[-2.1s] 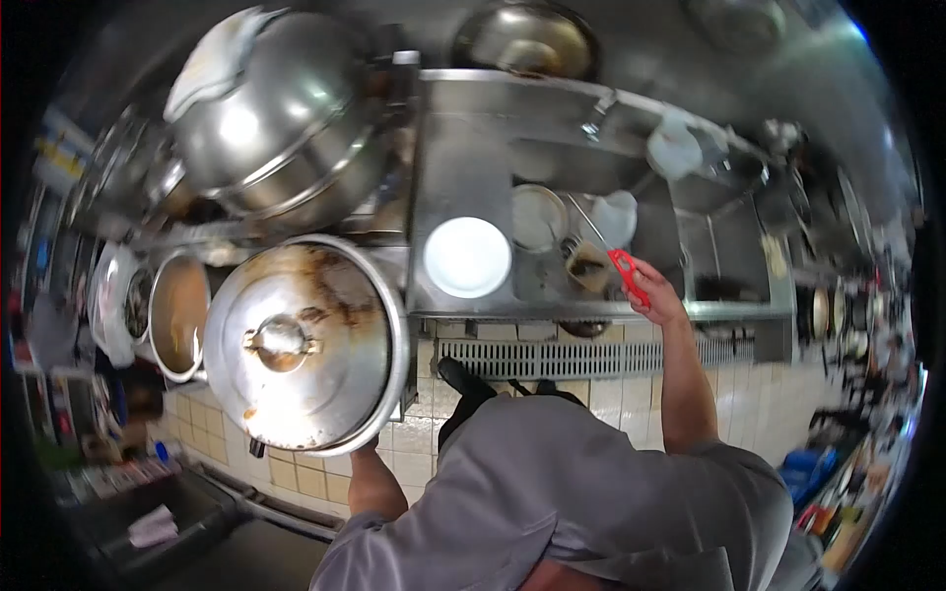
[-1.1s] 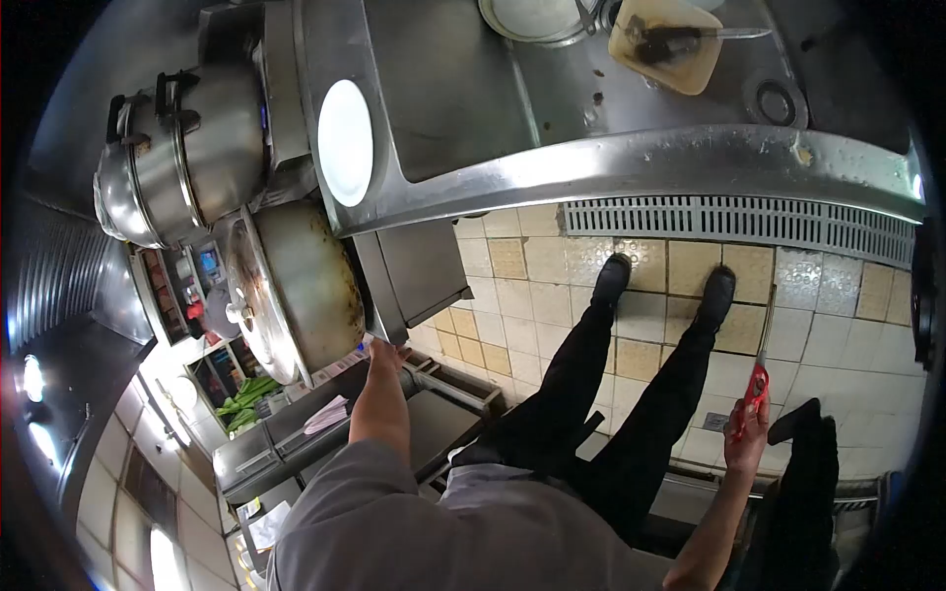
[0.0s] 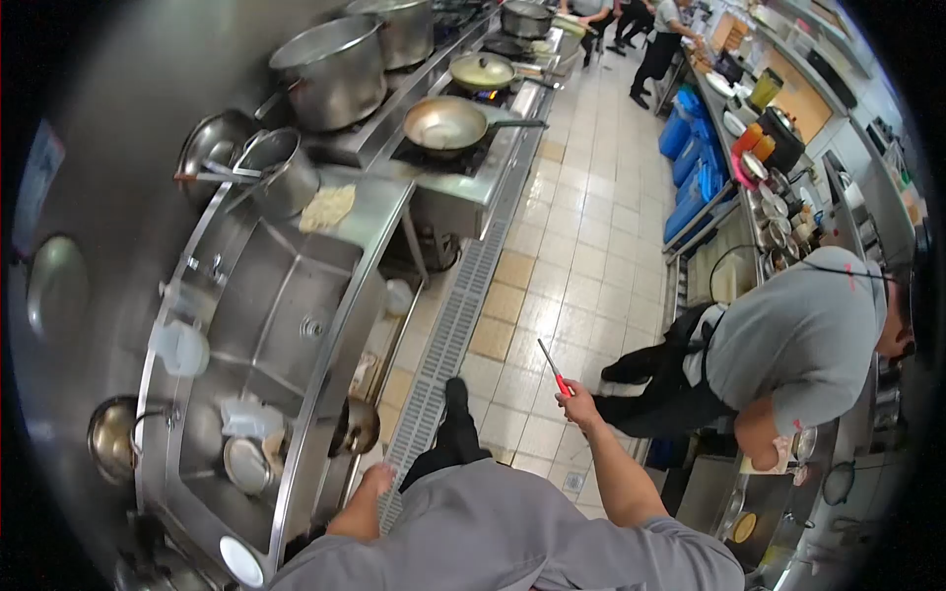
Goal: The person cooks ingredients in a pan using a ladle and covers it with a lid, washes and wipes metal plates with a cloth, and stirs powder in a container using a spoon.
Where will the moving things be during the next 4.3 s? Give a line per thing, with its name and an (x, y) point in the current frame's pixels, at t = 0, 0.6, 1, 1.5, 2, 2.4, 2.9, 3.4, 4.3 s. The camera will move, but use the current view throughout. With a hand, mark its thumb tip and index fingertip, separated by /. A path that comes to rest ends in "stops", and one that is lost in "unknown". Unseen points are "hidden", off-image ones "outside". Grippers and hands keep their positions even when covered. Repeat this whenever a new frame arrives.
red long-nosed lighter: (559, 377) (632, 310) (715, 171) (821, 151) (830, 151) (838, 161) stops
glass lid with black knob: (482, 68) (482, 68) (482, 68) (482, 68) (482, 68) (482, 68) (482, 68) (482, 68) (381, 7)
left hand: (393, 473)/(392, 465) (535, 204)/(534, 209) (626, 148)/(625, 154) (631, 100)/(630, 105) (620, 107)/(616, 116) (579, 115)/(583, 124) (547, 81)/(548, 84) (528, 60)/(513, 54) outside
right hand: (556, 393)/(560, 381) (622, 317)/(624, 317) (712, 177)/(710, 181) (825, 143)/(822, 146) (824, 139)/(828, 143) (777, 111)/(778, 113) (642, 105)/(634, 105) (604, 91)/(599, 93) (554, 68)/(548, 68)

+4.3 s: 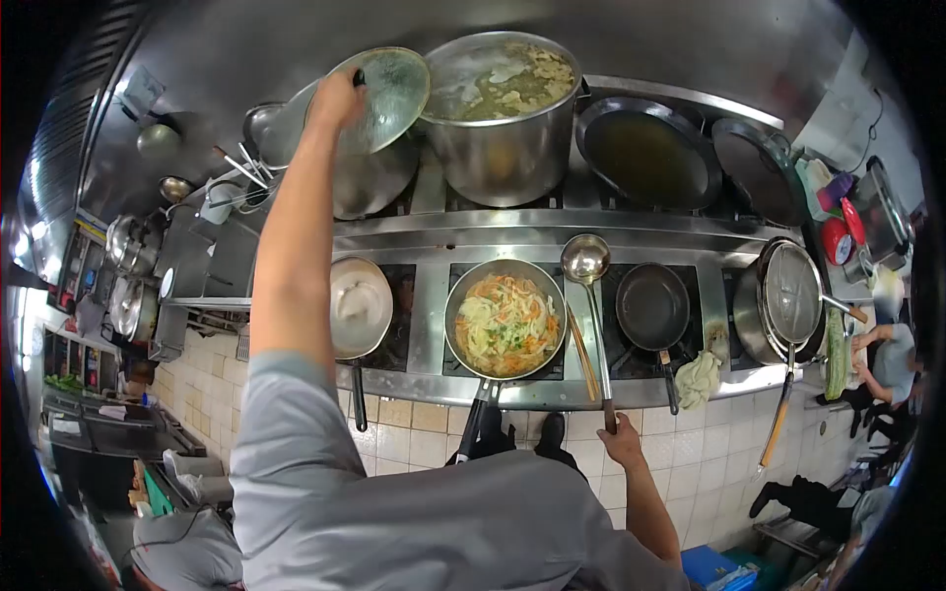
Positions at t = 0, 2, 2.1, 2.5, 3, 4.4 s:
glass lid with black knob: (377, 100) hidden (332, 146) hidden hidden hidden
steel ladle with wooden handle: (597, 332) (582, 385) (591, 384) (553, 393) (551, 390) (518, 363)
left hand: (360, 83)/(357, 66) (493, 440)/(482, 421) (484, 447)/(478, 433) (480, 445)/(482, 437) (481, 445)/(485, 440) (491, 449)/(493, 442)
right hand: (599, 426)/(616, 410) (595, 443)/(582, 409) (597, 458)/(586, 421) (582, 454)/(576, 421) (554, 442)/(560, 412) (520, 417)/(527, 384)

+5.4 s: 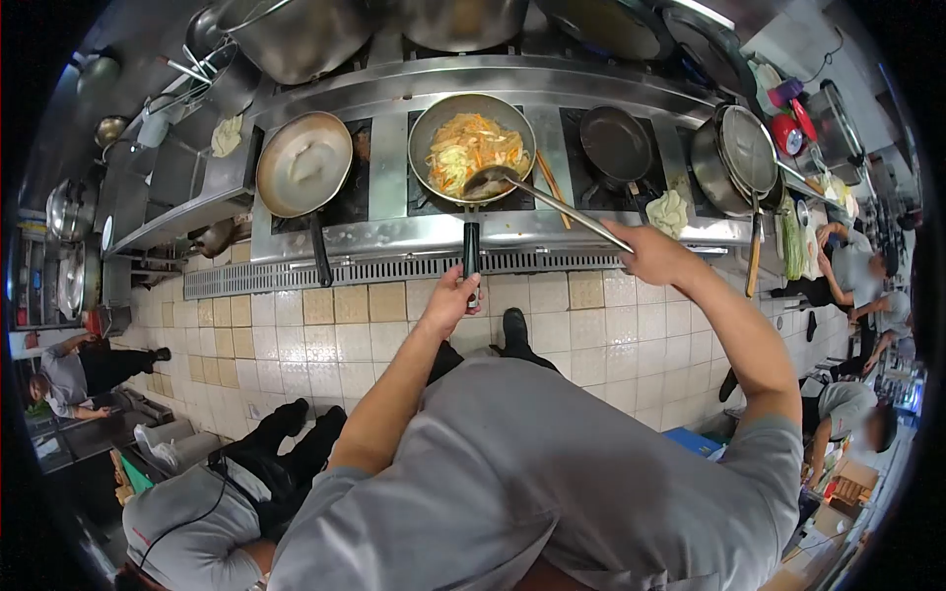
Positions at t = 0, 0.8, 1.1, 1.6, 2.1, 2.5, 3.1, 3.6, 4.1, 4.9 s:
steel ladle with wooden handle: (569, 211) (522, 196) (502, 197) (516, 191) (530, 209) (504, 220) (516, 208) (505, 214) (663, 110) (642, 58)
left hand: (478, 270)/(476, 269) (487, 271)/(485, 270) (488, 272)/(486, 269) (486, 272)/(484, 270) (488, 270)/(486, 270) (487, 270)/(487, 269) (472, 242)/(476, 257) (472, 239)/(480, 253) (429, 307)/(428, 309) (412, 364)/(410, 367)
right hand: (627, 251)/(606, 212) (517, 238)/(517, 220) (502, 238)/(497, 227) (559, 238)/(540, 199) (538, 250)/(536, 214) (495, 249)/(496, 233) (536, 265)/(544, 243) (540, 267)/(543, 255) (649, 146)/(651, 131) (656, 58)/(655, 64)

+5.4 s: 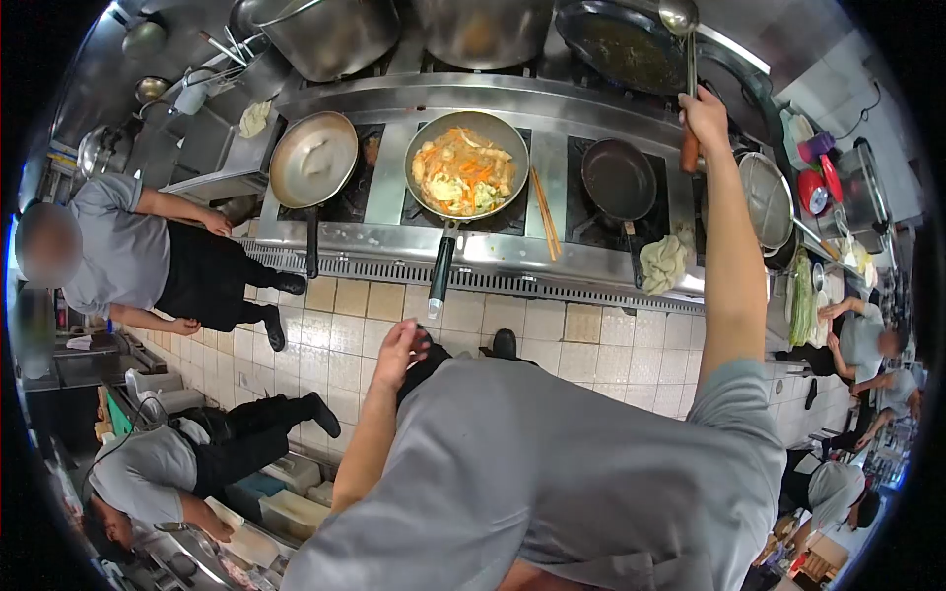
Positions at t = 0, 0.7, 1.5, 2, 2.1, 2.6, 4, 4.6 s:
steel ladle with wooden handle: (692, 74) (477, 217) (471, 266) (501, 210) (482, 201) (517, 224) (516, 202) (267, 13)
left hand: (412, 321)/(416, 319) (433, 307)/(434, 285) (430, 299)/(435, 276) (451, 260)/(458, 265) (452, 259)/(459, 264) (453, 256)/(456, 266) (381, 298)/(381, 294) (282, 327)/(284, 327)
right hand: (682, 93)/(682, 94) (465, 256)/(477, 231) (465, 315)/(476, 284) (504, 247)/(510, 212) (516, 251)/(511, 213) (526, 274)/(535, 237) (507, 241)/(515, 225) (248, 23)/(249, 28)

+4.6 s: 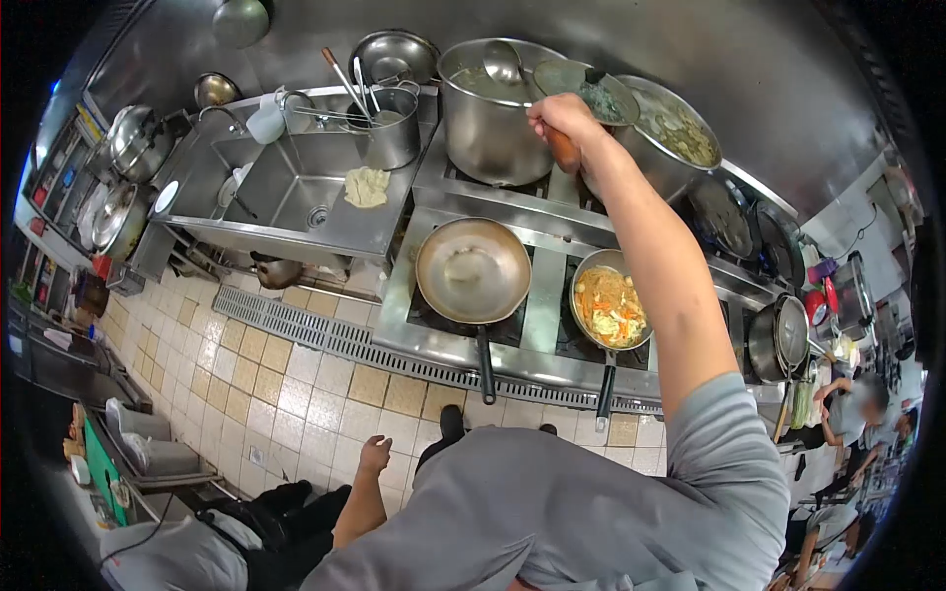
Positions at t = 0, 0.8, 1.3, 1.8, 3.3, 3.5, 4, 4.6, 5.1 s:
glass lid with black knob: (587, 93) (587, 93) (587, 93) (586, 95) (616, 298) (616, 298) (593, 315) hidden hidden
steel ladle with wooden handle: (532, 100) (691, 167) (660, 372) (664, 366) (678, 327) (678, 327) hidden hidden hidden
left hand: (390, 436)/(384, 435) (341, 363)/(344, 362) (554, 114)/(550, 94) (591, 71)/(582, 56) (504, 436)/(506, 415) (395, 497)/(385, 483) (397, 495)/(400, 491) (294, 454)/(291, 447) (237, 415)/(243, 418)
right hand: (532, 106)/(534, 113) (721, 182)/(678, 162) (677, 403)/(663, 387) (678, 415)/(685, 387) (621, 300)/(622, 285) (619, 293)/(619, 282) (573, 287)/(583, 266) (349, 409)/(349, 396) (192, 333)/(191, 326)

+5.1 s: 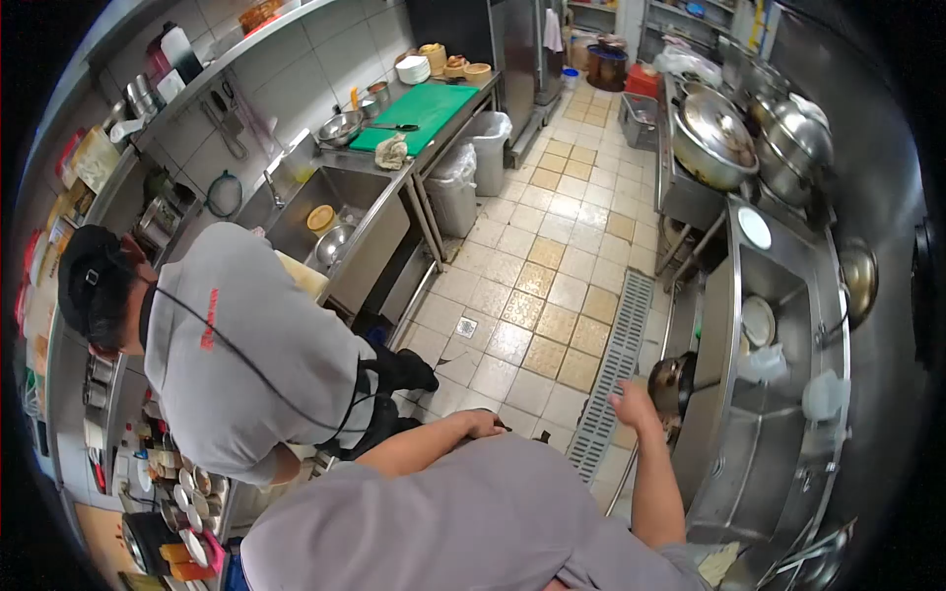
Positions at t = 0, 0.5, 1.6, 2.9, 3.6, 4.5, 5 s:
kitchen knife with black handle: (390, 127) (390, 127) (389, 118) (472, 91) (393, 136) (405, 148) (394, 139)
left hand: (504, 433)/(501, 425) (480, 264)/(475, 263) (386, 154)/(380, 157) (359, 186)/(345, 183) (360, 182)/(345, 183) (350, 183)/(335, 183) (353, 188)/(338, 190)
right hand: (609, 394)/(618, 380) (580, 351)/(587, 354) (405, 116)/(404, 115) (477, 97)/(478, 94) (409, 125)/(398, 125) (427, 137)/(423, 136) (414, 128)/(405, 125)

